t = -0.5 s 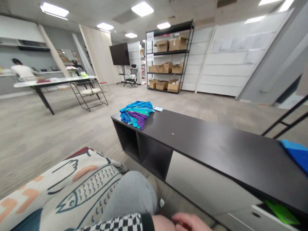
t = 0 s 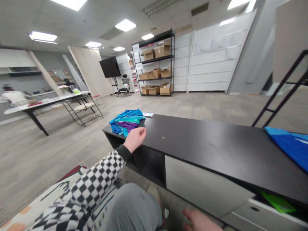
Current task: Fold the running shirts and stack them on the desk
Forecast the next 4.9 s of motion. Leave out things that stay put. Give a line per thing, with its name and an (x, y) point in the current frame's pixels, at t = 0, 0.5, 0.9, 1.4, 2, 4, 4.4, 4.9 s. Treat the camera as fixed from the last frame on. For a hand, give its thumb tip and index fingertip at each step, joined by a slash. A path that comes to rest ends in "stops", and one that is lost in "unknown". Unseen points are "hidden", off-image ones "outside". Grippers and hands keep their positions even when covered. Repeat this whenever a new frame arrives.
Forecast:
teal Suzhou Marathon running shirt: (131, 120) (131, 120) (131, 120) (135, 127) (139, 104) (206, 142) (205, 144) (184, 142)
left hand: (144, 131)/(147, 132) (130, 120)/(129, 121) (138, 93)/(137, 94) (141, 124)/(138, 124) (131, 73)/(130, 74) (181, 134)/(179, 127) (195, 151)/(196, 150) (171, 147)/(168, 137)
right hand: (187, 226)/(181, 216) (184, 227)/(180, 219) (184, 225)/(181, 221) (184, 224)/(181, 220) (183, 221)/(181, 218) (178, 224)/(178, 220) (179, 220)/(179, 216) (185, 220)/(186, 214)

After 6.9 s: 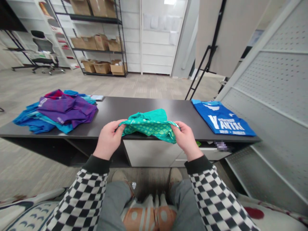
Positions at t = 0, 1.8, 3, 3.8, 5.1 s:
teal Suzhou Marathon running shirt: (149, 125) (159, 149) (145, 144) (149, 147) (146, 157)
left hand: (126, 125)/(128, 123) (151, 168)/(159, 162) unknown
right hand: (171, 125)/(169, 127) (161, 132)/(153, 134) (158, 137)/(158, 137) (171, 128)/(171, 132) (165, 142)/(160, 139)

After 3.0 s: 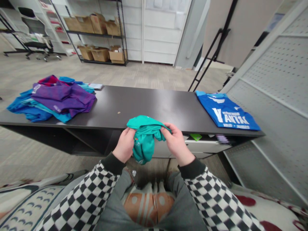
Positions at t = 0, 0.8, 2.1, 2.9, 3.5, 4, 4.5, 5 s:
teal Suzhou Marathon running shirt: (145, 135) (150, 138) (147, 148) (170, 157) (164, 171) (139, 149) (140, 141) (151, 141)
right hand: (160, 128)/(159, 128) (174, 120)/(174, 124) (167, 133)/(162, 130) (175, 120)/(171, 119) (158, 137)/(154, 139) (152, 164)/(144, 153) (166, 126)/(164, 131) (179, 118)/(175, 125)

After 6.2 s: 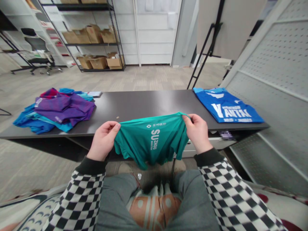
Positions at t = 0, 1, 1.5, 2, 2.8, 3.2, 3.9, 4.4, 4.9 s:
teal Suzhou Marathon running shirt: (152, 139) (151, 144) (150, 141) (147, 146) (149, 144) (149, 142) (151, 140) (150, 136) (148, 130)
left hand: (121, 125)/(120, 127) (130, 133)/(127, 137) (120, 123)/(120, 125) (120, 127)/(120, 131) (120, 128)/(122, 129) (119, 126)/(120, 127) (124, 125)/(124, 129) (120, 128)/(119, 123) (130, 133)/(118, 114)
right hand: (183, 114)/(183, 119) (180, 118)/(181, 122) (176, 119)/(175, 124) (170, 130)/(172, 129) (171, 127)/(173, 126) (175, 123)/(177, 124) (180, 116)/(178, 125) (181, 121)/(177, 116) (170, 129)/(177, 108)

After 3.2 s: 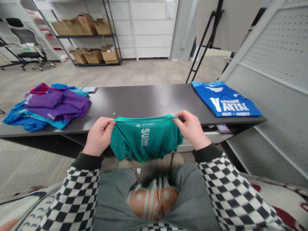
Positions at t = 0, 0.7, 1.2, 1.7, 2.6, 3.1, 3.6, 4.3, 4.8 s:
teal Suzhou Marathon running shirt: (146, 137) (148, 136) (147, 132) (145, 126) (150, 124) (150, 119) (152, 117) stops
left hand: (114, 122)/(116, 124) (119, 121)/(120, 125) (115, 125)/(115, 119) (126, 129)/(113, 110) (137, 108)/(132, 99) (135, 99)/(130, 88) (131, 95)/(131, 91) (138, 95)/(134, 89) (142, 94)/(139, 88)
right hand: (173, 119)/(175, 119) (177, 110)/(175, 120) (178, 116)/(174, 111) (167, 124)/(174, 102) (160, 107)/(164, 98) (171, 96)/(169, 92) unknown

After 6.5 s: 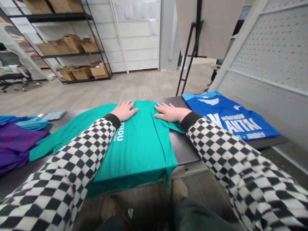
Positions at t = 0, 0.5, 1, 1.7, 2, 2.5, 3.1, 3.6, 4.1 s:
teal Suzhou Marathon running shirt: (130, 142) (130, 142) (130, 142) (130, 142) (131, 142) (130, 142) (123, 136) stops
left hand: (138, 109)/(134, 102) (140, 112)/(137, 103) (140, 108)/(139, 101) (141, 110)/(141, 103) (141, 110)/(140, 104) (142, 112)/(143, 105) (171, 166)/(169, 164) (177, 164)/(177, 165) (176, 165)/(173, 167)
right hand: (153, 117)/(152, 108) (160, 116)/(160, 105) (160, 110)/(160, 101) (155, 112)/(155, 104) (156, 112)/(155, 104) (159, 115)/(158, 105) stops

